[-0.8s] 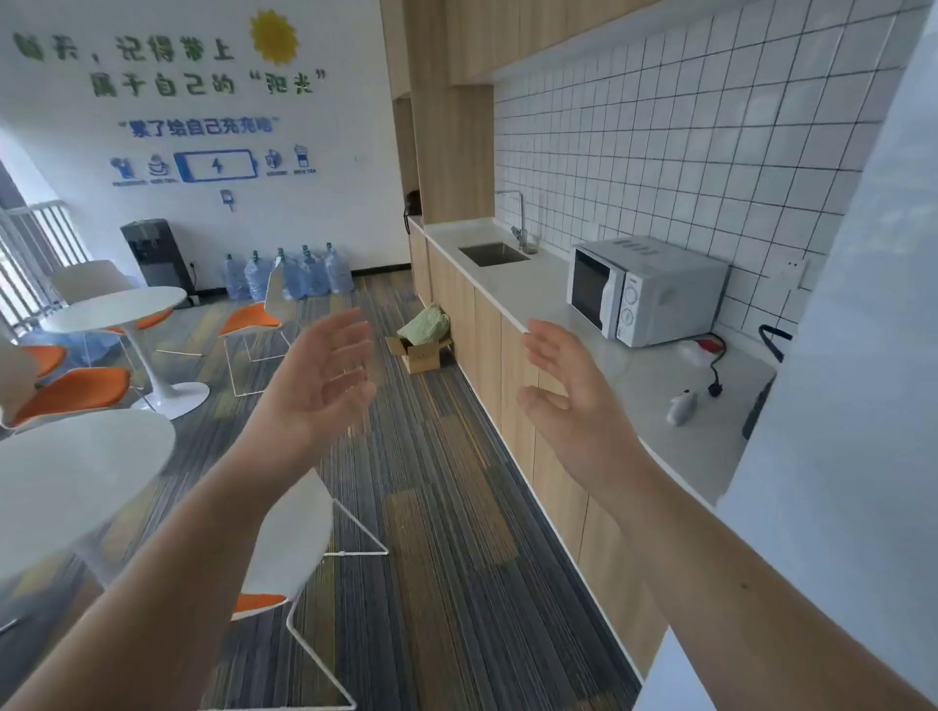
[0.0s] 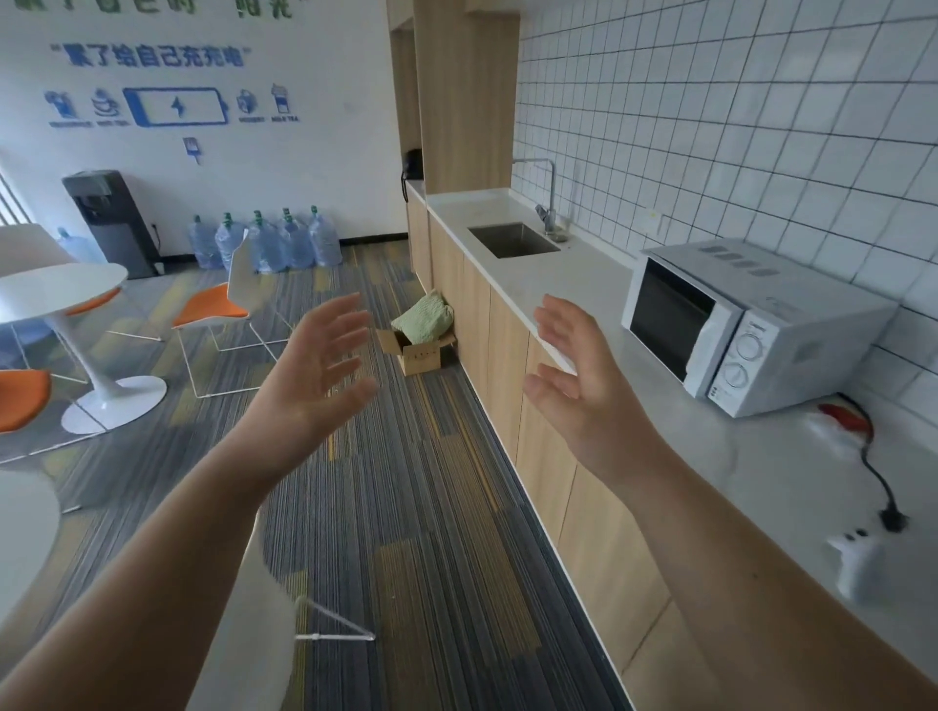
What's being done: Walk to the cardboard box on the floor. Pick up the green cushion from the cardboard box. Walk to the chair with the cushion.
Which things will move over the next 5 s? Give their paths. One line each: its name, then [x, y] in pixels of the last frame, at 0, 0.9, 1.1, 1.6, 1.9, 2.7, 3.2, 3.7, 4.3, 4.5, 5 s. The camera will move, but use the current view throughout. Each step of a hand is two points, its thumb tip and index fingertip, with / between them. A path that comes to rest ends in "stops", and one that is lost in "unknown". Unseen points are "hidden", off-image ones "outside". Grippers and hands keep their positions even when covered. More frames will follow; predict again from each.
green woven cushion: [424, 318] [424, 318] [424, 318] [424, 318] [424, 318] [424, 318] [419, 307] [403, 197] [317, 163] [234, 188] [32, 236]
left hand: [380, 380]/[364, 297] [336, 203]/[327, 176] [326, 190]/[321, 167] [341, 187]/[342, 174] [341, 183]/[346, 172] [403, 284]/[407, 280] [411, 289]/[416, 293] [393, 179]/[401, 177] [331, 146]/[344, 133] [262, 174]/[271, 161] [58, 212]/[36, 210]
right hand: [522, 372]/[541, 300] [394, 209]/[398, 189] [379, 194]/[386, 180] [380, 198]/[388, 186] [372, 199]/[382, 189] [413, 291]/[428, 299] [426, 307]/[437, 312] [404, 197]/[419, 204] [283, 159]/[276, 163] [197, 175]/[170, 175] [25, 220]/outside

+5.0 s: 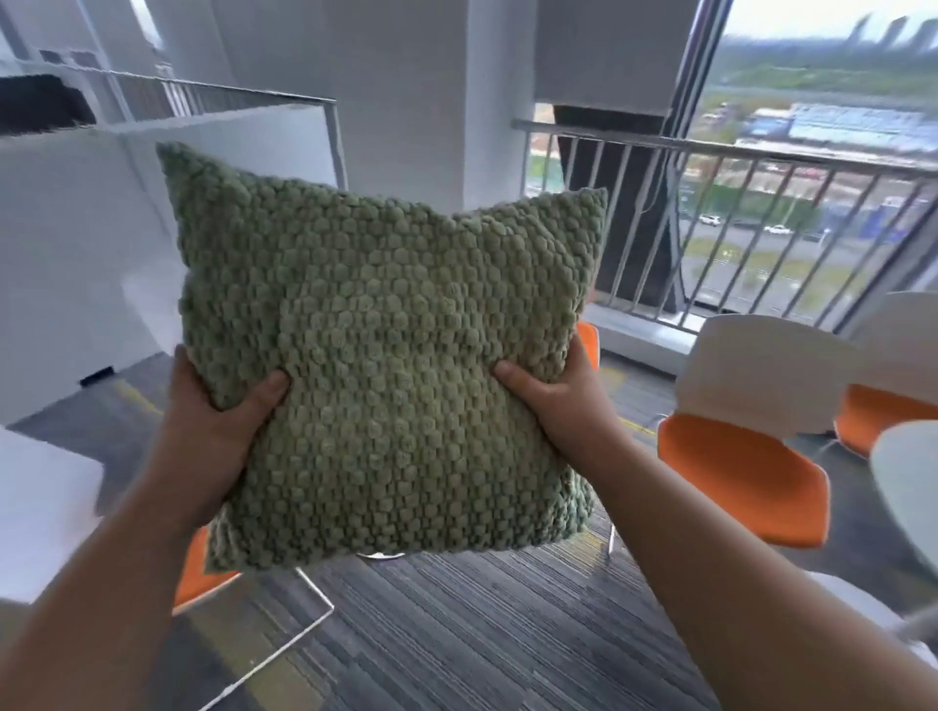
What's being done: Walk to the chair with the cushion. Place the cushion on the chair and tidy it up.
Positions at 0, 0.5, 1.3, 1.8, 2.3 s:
green woven cushion: [393, 374] [581, 315] [745, 371] [746, 422] [752, 420]
left hand: [287, 371]/[239, 325] [522, 287]/[505, 254] [708, 349]/[689, 333] [727, 408]/[703, 386] [747, 379]/[749, 360]
right hand: [494, 370]/[533, 323] [650, 321]/[699, 313] [795, 371]/[822, 373] [792, 424]/[815, 421] [802, 400]/[810, 390]

